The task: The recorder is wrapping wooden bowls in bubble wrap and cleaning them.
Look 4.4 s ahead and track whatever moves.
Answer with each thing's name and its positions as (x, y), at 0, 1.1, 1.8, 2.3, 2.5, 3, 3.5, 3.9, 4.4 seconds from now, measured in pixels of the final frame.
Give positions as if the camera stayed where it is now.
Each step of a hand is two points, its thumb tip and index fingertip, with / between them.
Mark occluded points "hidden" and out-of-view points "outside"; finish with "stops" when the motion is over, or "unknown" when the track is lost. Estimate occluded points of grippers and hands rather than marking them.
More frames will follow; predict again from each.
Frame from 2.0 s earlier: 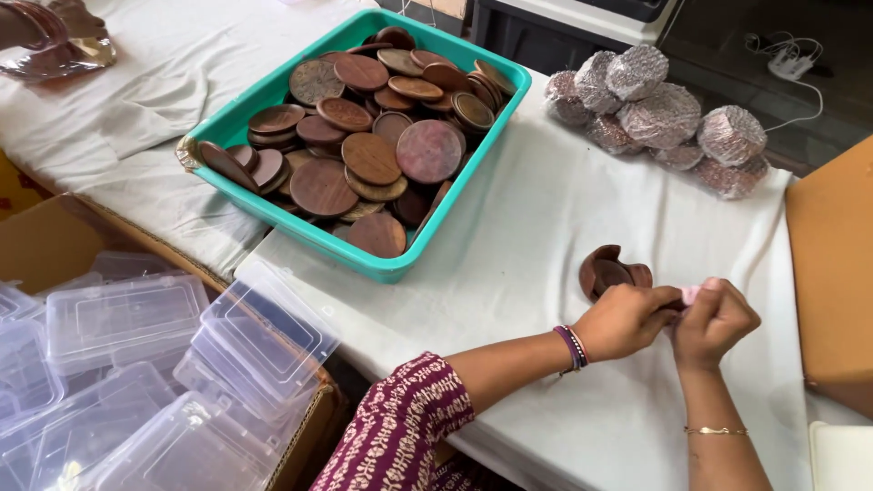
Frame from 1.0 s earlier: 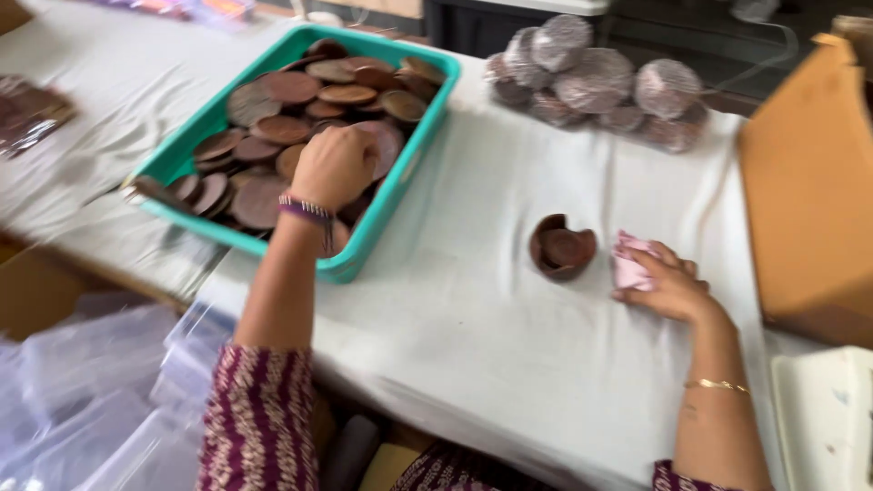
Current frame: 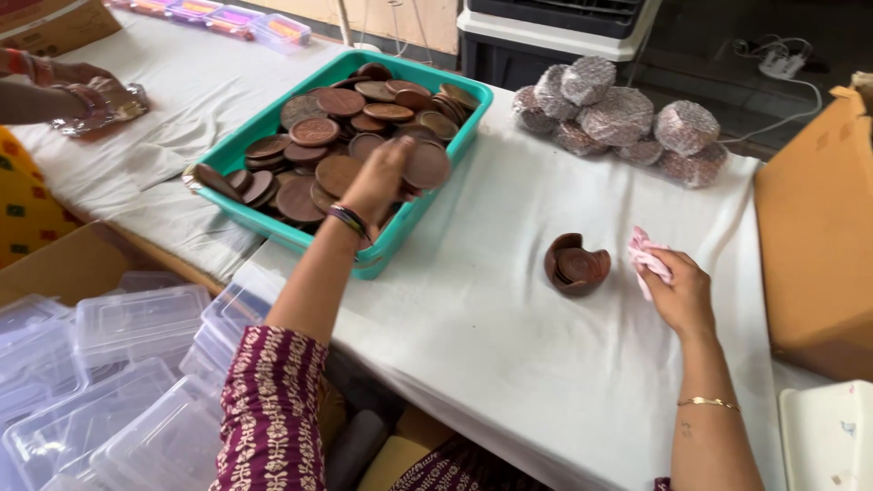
pink cloth: (647, 259) (612, 262) (616, 277) (608, 250) (590, 288) (599, 265) (618, 252) (634, 249) (594, 272)
small wooden coaster: (424, 165) (595, 285) (566, 256) (566, 256) (566, 256) (566, 256) hidden hidden hidden
small wooden coaster: hidden (496, 269) (496, 269) (537, 227) (586, 269) (584, 261) (581, 218) (560, 246) (560, 246)
left hand: (408, 142)/(424, 155) (594, 301)/(603, 294) (538, 249)/(530, 219) (541, 231)/(539, 222) (596, 283)/(603, 279) (587, 271)/(589, 260) (578, 228)/(577, 209) (553, 223)/(552, 198) (377, 111)/(361, 104)
right hand: (639, 267)/(646, 249) (613, 254)/(611, 252) (617, 255)/(611, 254) (610, 243)/(614, 222) (598, 255)/(596, 245) (592, 250)/(608, 248) (642, 230)/(632, 234) (643, 229)/(636, 230) (573, 281)/(592, 234)

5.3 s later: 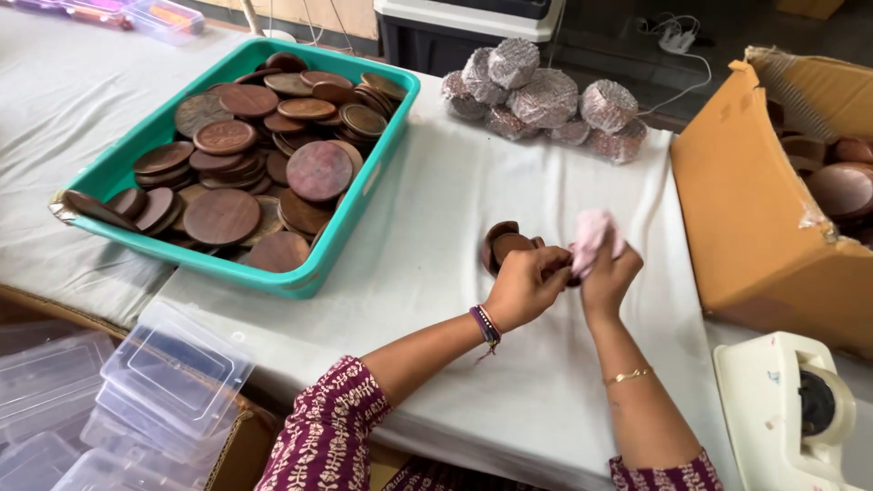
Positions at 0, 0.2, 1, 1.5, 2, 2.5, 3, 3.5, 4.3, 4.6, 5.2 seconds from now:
pink cloth: (593, 239) (549, 261) (586, 240) (562, 274) (561, 270) (561, 270) (563, 260) (569, 245) (554, 266) (545, 271) (561, 268)
small wooden coaster: (563, 267) (541, 283) (515, 245) (515, 245) (515, 245) (515, 245) (515, 245) (515, 245) hidden hidden hidden
dark carved wooden coaster: hidden hidden hidden hidden hidden hidden (335, 158) (550, 263) (516, 242) (513, 245) (516, 253)
left hand: (564, 274)/(565, 263) (552, 286)/(555, 272) (506, 224)/(501, 202) (339, 199)/(330, 201) (291, 173)/(297, 163) (323, 216)/(310, 208) (326, 162)/(334, 149) (555, 275)/(560, 263) (500, 221)/(494, 200) (508, 231)/(501, 213) (513, 280)/(512, 228)
right hand: (592, 229)/(581, 243) (574, 244)/(575, 254) (600, 229)/(586, 229) (556, 260)/(557, 257) (552, 258)/(557, 254) (553, 259)/(557, 255) (561, 246)/(562, 242) (572, 231)/(562, 245) (545, 242)/(544, 236) (529, 251)/(530, 235) (541, 258)/(540, 240)

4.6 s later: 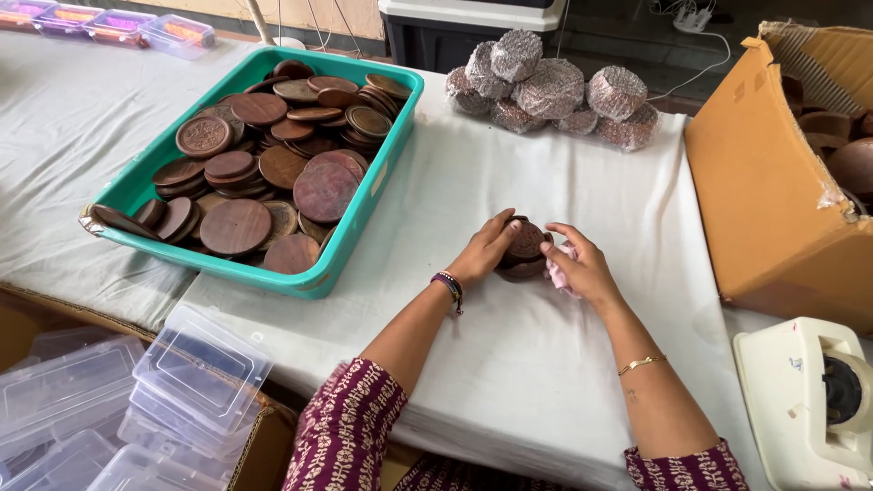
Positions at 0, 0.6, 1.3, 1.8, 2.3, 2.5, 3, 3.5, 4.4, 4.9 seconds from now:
pink cloth: (559, 265) (575, 261) (566, 249) (594, 247) (456, 223) (369, 196) (563, 239) (305, 251) (276, 258) (291, 252)
notched wooden coaster holder bowl: (521, 254) (527, 254) (527, 252) (525, 253) (538, 244) stops
small wooden coaster: hidden hidden (539, 233) (584, 207) (434, 209) (342, 181) (323, 228) stops
left hand: (519, 226)/(512, 209) (527, 276)/(524, 224) (527, 242)/(521, 196) (523, 232)/(520, 195) (509, 238)/(514, 214) (522, 231)/(515, 203) (551, 261)/(557, 198) (309, 248)/(302, 255) (341, 251)/(307, 274) (355, 257)/(345, 255)
right hand: (542, 245)/(542, 229) (554, 252)/(552, 234) (532, 253)/(542, 232) (581, 213)/(572, 212) (426, 242)/(438, 183) (342, 215)/(359, 143) (587, 206)/(583, 192) (574, 222)/(586, 204) (538, 269)/(574, 220) outside

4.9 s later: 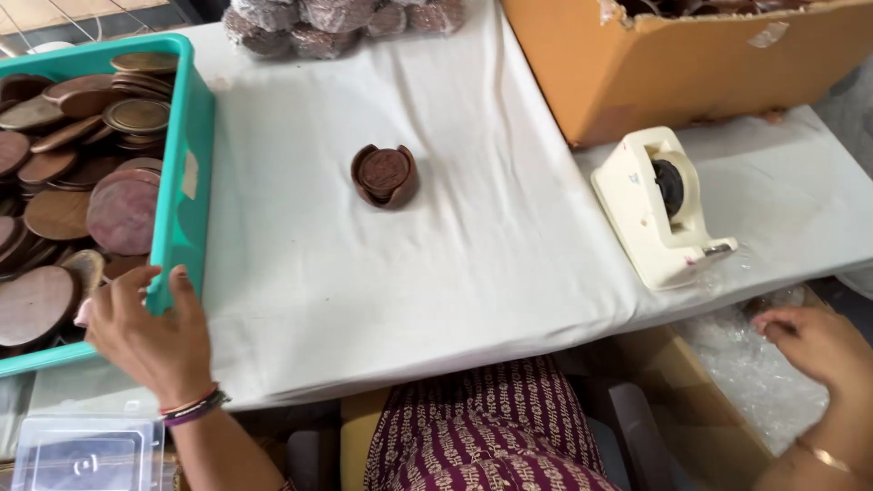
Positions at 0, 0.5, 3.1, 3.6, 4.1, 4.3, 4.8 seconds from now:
bubble wrap sheet: hidden hidden (337, 194) (412, 238) (441, 232) (416, 236) (423, 231)
left hand: (174, 282)/(160, 286) (485, 303)/(484, 294) (361, 204)/(284, 159) (370, 233)/(344, 191) (312, 211)/(350, 218) (369, 205)/(376, 214) (338, 196)/(320, 172)
right hand: (746, 326)/(744, 315) (689, 332)/(689, 315) unknown

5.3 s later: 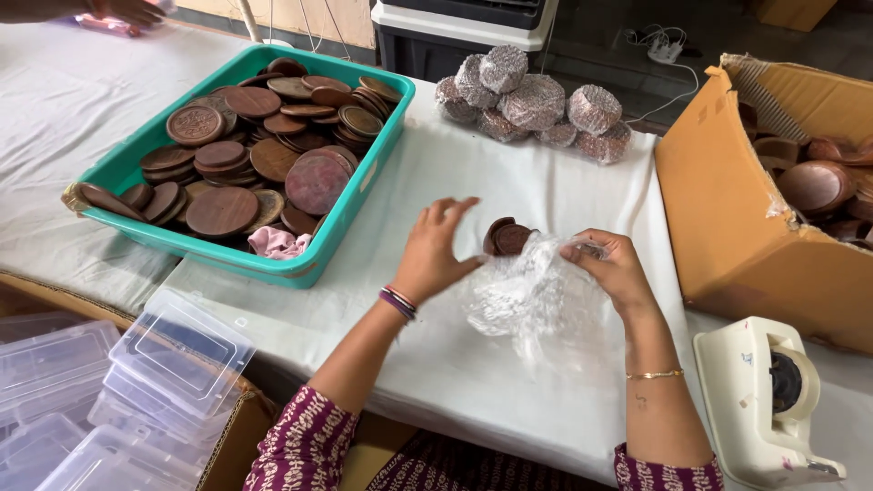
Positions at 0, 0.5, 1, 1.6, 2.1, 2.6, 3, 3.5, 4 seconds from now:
bubble wrap sheet: (536, 297) (525, 278) (523, 270) (535, 270) (512, 250) (515, 237) (524, 225) (524, 225) (528, 245)
left hand: (486, 239)/(476, 211) (449, 238)/(468, 236) (469, 234)/(481, 209) (474, 283)/(479, 256) (447, 238)/(445, 235) (483, 230)/(493, 197) (487, 259)/(494, 196) (497, 237)/(511, 194) (481, 255)/(490, 194)
right hand: (567, 253)/(566, 247) (565, 238)/(562, 243) (575, 244)/(582, 235) (576, 248)/(572, 238) (567, 231)/(584, 236) (578, 235)/(565, 216) (590, 233)/(583, 205) (464, 233)/(464, 210) (507, 273)/(525, 213)

